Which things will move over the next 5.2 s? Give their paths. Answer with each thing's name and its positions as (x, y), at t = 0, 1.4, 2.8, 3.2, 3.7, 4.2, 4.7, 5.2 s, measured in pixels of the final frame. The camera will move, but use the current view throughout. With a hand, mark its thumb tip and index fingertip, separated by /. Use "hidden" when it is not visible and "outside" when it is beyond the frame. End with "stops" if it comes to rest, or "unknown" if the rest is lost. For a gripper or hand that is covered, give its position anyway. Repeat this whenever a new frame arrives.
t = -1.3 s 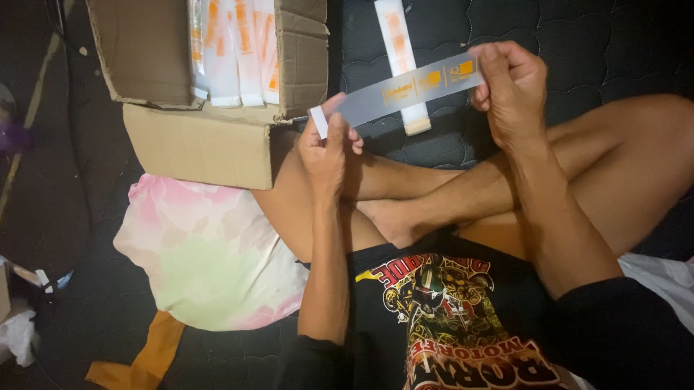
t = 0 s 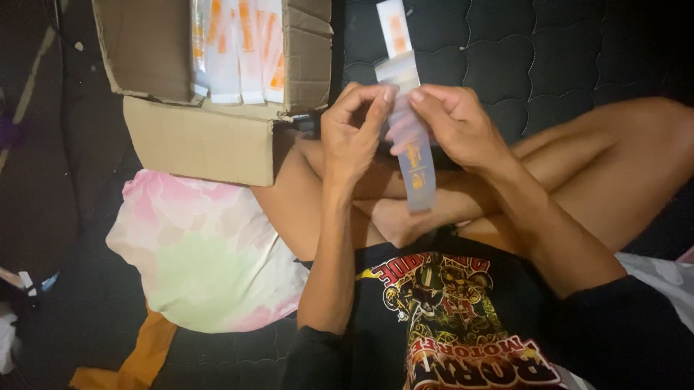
translucent plastic sleeve with orange print: (409, 135) (406, 137) (415, 108) (406, 111) (396, 111) (391, 104) (425, 86) (408, 68)
left hand: (393, 94)/(397, 91) (435, 102)/(435, 127) (410, 117)/(418, 113) (394, 96)/(407, 80) (353, 101)/(360, 58) (354, 72)/(354, 72) (410, 139)/(440, 126) (383, 92)/(377, 73)
right hand: (400, 96)/(391, 132) (438, 79)/(421, 92) (434, 84)/(417, 94) (425, 96)/(407, 91) (409, 116)/(410, 119) (422, 131)/(417, 114) (431, 58)/(449, 17) (417, 62)/(425, 36)

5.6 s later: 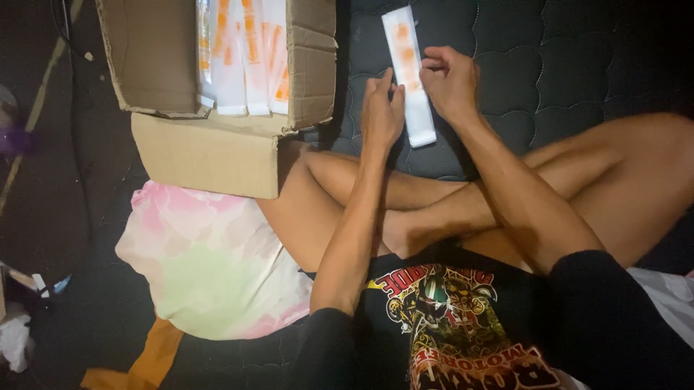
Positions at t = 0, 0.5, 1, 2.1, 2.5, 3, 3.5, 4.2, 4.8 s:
translucent plastic sleeve with orange print: hidden hidden hidden (298, 63) (258, 68) (421, 91) (427, 98) (425, 94) (456, 101)
left hand: (399, 88)/(388, 69) (403, 87)/(393, 67) (253, 38)/(270, 42) (270, 93)/(276, 86) (261, 67)/(267, 64) (359, 129)/(383, 102) (386, 124)/(379, 92) (390, 126)/(373, 86) (464, 85)/(458, 108)
right hand: (424, 69)/(425, 52) (420, 71)/(419, 54) (290, 88)/(318, 14) (310, 106)/(325, 35) (283, 91)/(304, 21) (462, 49)/(451, 19) (471, 59)/(468, 38) (482, 53)/(483, 51) (468, 70)/(461, 71)

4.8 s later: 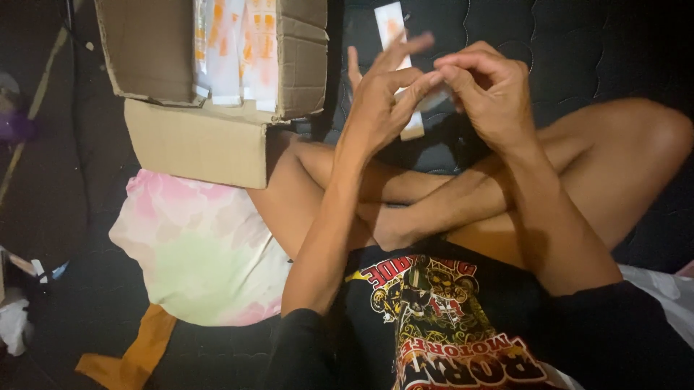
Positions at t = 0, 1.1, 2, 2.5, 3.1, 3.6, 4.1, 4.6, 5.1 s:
translucent plastic sleeve with orange print: (432, 95) (394, 89) (432, 83) (393, 91) (389, 96) (387, 107) (408, 101) (419, 86) (415, 91)
left hand: (438, 78)/(435, 102) (336, 99)/(343, 99) (381, 91)/(387, 83) (334, 104)/(339, 107) (327, 105)/(332, 101) (413, 83)/(402, 49) (401, 113)/(405, 115) (405, 116)/(411, 118) (370, 86)/(394, 79)
right hand: (443, 64)/(437, 66) (475, 36)/(474, 38) (385, 110)/(383, 126) (450, 57)/(439, 50) (465, 65)/(454, 58) (444, 78)/(431, 72) (466, 56)/(455, 51) (413, 80)/(418, 95) (412, 62)/(410, 81)

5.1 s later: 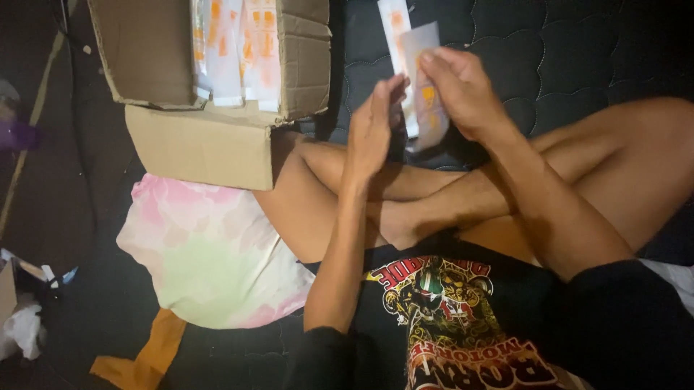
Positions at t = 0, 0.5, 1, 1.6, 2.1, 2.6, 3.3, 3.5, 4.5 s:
translucent plastic sleeve with orange print: (426, 89) (389, 102) (394, 85) (407, 111) (417, 71) (417, 83) (405, 113) (409, 108) (438, 77)
left hand: (380, 86)/(403, 77) (349, 41)/(377, 29) (359, 81)/(365, 57) (347, 114)/(362, 108) (357, 106)/(353, 98) (348, 114)/(346, 105) (419, 83)/(423, 67) (418, 93)/(420, 107) (364, 113)/(366, 99)
right hand: (423, 58)/(420, 78) (401, 135)/(405, 137) (422, 100)/(419, 103) (446, 110)/(448, 105) (445, 77)/(439, 77) (453, 55)/(441, 55) (446, 73)/(439, 75) (457, 61)/(449, 65) (415, 98)/(417, 99)

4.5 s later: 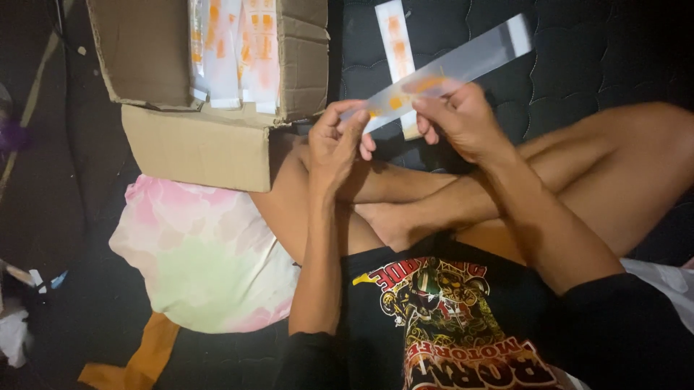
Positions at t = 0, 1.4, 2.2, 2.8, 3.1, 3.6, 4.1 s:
translucent plastic sleeve with orange print: (436, 79) (427, 78) (418, 103) (428, 87) (429, 80) (444, 65) (440, 78)
left hand: (363, 114)/(365, 101) (348, 119)/(354, 104) (414, 104)/(424, 113) (354, 123)/(363, 112) (349, 115)/(360, 107) (369, 110)/(377, 97) (379, 137)/(390, 131)
right hand: (414, 100)/(415, 101) (483, 45)/(498, 17) (462, 58)/(463, 62) (492, 26)/(493, 29) (504, 22)/(502, 14) (410, 95)/(406, 123) (482, 32)/(466, 46)

